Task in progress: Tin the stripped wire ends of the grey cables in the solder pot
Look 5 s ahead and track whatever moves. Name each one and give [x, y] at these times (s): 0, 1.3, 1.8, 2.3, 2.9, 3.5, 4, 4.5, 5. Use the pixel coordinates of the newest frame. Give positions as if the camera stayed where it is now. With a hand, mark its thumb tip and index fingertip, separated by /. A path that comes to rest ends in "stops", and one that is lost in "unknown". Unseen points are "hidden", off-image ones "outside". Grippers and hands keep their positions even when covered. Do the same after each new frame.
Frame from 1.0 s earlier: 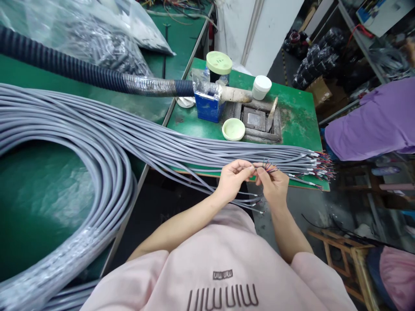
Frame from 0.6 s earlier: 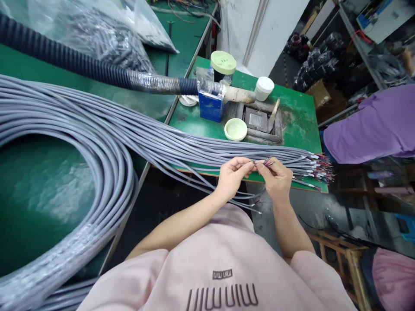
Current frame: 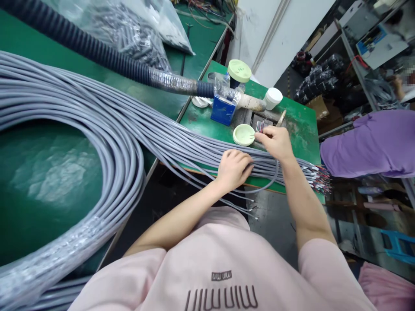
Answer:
grey cable with stripped wire ends: [270, 183] [273, 172] [273, 172] [275, 176] [273, 212] [265, 221] [261, 222] [259, 224] [257, 223]
left hand: [253, 166]/[255, 163] [252, 167]/[253, 166] [252, 166]/[253, 165] [251, 167]/[253, 166] [267, 178]/[270, 176] [266, 178]/[266, 174] [267, 178]/[261, 182] [269, 178]/[259, 182] [267, 176]/[258, 180]
right hand: [256, 133]/[266, 144] [269, 125]/[274, 130] [267, 127]/[271, 131] [270, 130]/[274, 136] [266, 178]/[273, 153] [269, 185]/[261, 193] [265, 186]/[259, 195] [264, 184]/[258, 195] [261, 183]/[257, 194]

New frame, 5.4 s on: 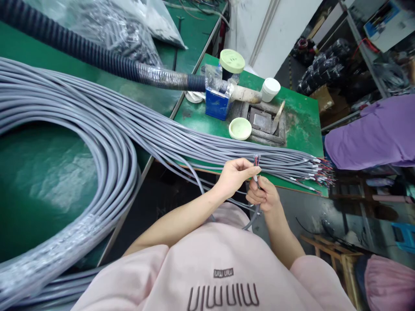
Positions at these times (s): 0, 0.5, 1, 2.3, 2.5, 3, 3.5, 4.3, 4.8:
grey cable with stripped wire ends: [254, 218] [254, 218] [254, 217] [261, 211] [262, 213] [260, 212] [278, 174] [276, 163] [280, 159]
left hand: [262, 169]/[254, 174] [263, 170]/[253, 175] [260, 166]/[253, 165] [252, 166]/[249, 167] [251, 172]/[246, 169] [251, 170]/[245, 169] [247, 160]/[246, 161] stops
right hand: [258, 178]/[253, 189] [259, 179]/[254, 189] [259, 178]/[254, 188] [258, 173]/[251, 175] [257, 172]/[247, 168] [253, 170]/[248, 165] [264, 129]/[266, 137] [253, 121]/[255, 124] [269, 122]/[271, 124]

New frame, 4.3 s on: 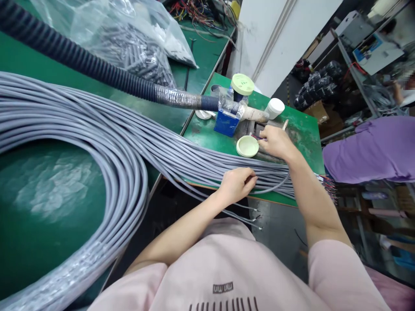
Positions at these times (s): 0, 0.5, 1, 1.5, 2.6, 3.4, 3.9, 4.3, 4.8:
grey cable with stripped wire ends: [282, 182] [283, 176] [282, 175] [299, 243] [244, 220] hidden hidden hidden hidden
grey cable with stripped wire ends: [297, 201] [297, 201] [297, 201] [297, 201] [297, 201] [268, 196] [281, 207] [282, 197] [284, 244]
left hand: [255, 178]/[254, 181] [255, 178]/[254, 181] [255, 178]/[254, 180] [259, 185]/[258, 186] [250, 205]/[254, 191] [253, 201]/[253, 198] [274, 210]/[275, 201] [281, 210]/[282, 194] [291, 201]/[289, 183]
right hand: [260, 140]/[261, 142] [273, 139]/[275, 141] [271, 139]/[274, 141] [329, 219]/[322, 225] [251, 222]/[244, 216] [268, 202]/[262, 193] [312, 206]/[306, 205] [309, 190]/[305, 195] [313, 222]/[303, 221]

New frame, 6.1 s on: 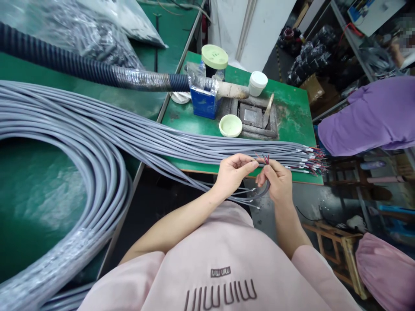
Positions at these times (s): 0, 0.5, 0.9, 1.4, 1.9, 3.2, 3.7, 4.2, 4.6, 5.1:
grey cable with stripped wire ends: [261, 194] [259, 197] [260, 197] [262, 194] [258, 185] [260, 165] [257, 172] [259, 167] [259, 165] [272, 153]
left hand: [260, 163]/[255, 164] [261, 159]/[258, 159] [260, 163]/[255, 160] [263, 165]/[257, 164] [252, 156]/[249, 156] [242, 145]/[243, 144] [240, 131]/[239, 133] [252, 150]/[249, 138] [245, 160]/[246, 159] [245, 157]/[242, 156]
right hand: [265, 165]/[258, 163] [262, 169]/[255, 174] [264, 167]/[258, 177] [265, 165]/[258, 162] [257, 153]/[255, 154] [240, 116]/[243, 123] [244, 129]/[243, 134] [238, 121]/[241, 128] [232, 122]/[235, 126] [259, 108]/[262, 110]

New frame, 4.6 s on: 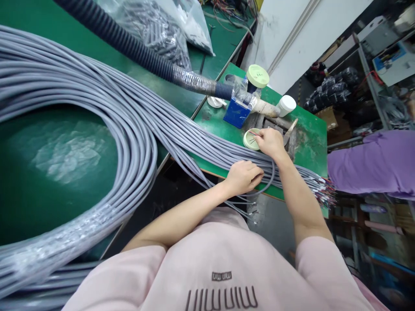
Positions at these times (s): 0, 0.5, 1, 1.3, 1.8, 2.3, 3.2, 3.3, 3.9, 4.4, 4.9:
grey cable with stripped wire ends: [270, 182] [284, 173] [280, 171] [280, 171] [279, 171] [283, 175] [272, 208] [271, 209] [271, 208] [272, 216] [268, 212]
left hand: [262, 176]/[262, 175] [265, 174]/[261, 172] [262, 171]/[260, 171] [262, 171]/[260, 171] [262, 171]/[260, 171] [262, 170]/[260, 171] [270, 169]/[265, 167] [269, 169]/[265, 168] [277, 181]/[276, 180] [282, 206]/[278, 203] [277, 199]/[274, 199]
right hand: [256, 136]/[257, 140] [284, 130]/[285, 133] [280, 132]/[281, 133] [279, 132]/[281, 132] [279, 132]/[281, 133] [282, 132]/[283, 137] [272, 171]/[268, 169] [272, 175]/[269, 165] [276, 181]/[275, 169] [277, 174]/[277, 178] [275, 175]/[272, 176]

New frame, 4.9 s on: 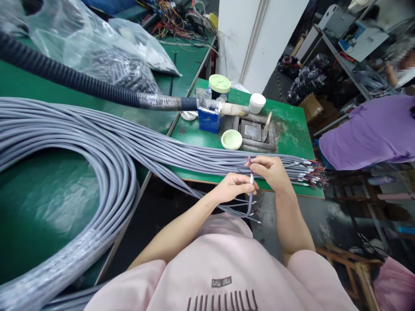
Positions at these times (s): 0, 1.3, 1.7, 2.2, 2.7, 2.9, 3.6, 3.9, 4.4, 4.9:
grey cable with stripped wire ends: [250, 203] [277, 148] [257, 150] [251, 150] [267, 141] [275, 136] [268, 134] [271, 136] [268, 205] [258, 212]
left hand: [256, 188]/[257, 190] [270, 215]/[272, 208] [256, 192]/[261, 189] [256, 193]/[260, 189] [255, 193]/[261, 191] [256, 194]/[261, 191] [255, 193]/[260, 191] [259, 199]/[264, 197] [247, 172]/[256, 169] [246, 180]/[255, 179]
right hand: [249, 167]/[248, 168] [263, 123]/[257, 120] [239, 126]/[237, 125] [232, 129]/[231, 128] [250, 121]/[247, 119] [264, 117]/[261, 115] [261, 118]/[260, 118] [264, 120]/[262, 118] [262, 190]/[256, 186] [262, 203]/[251, 201]

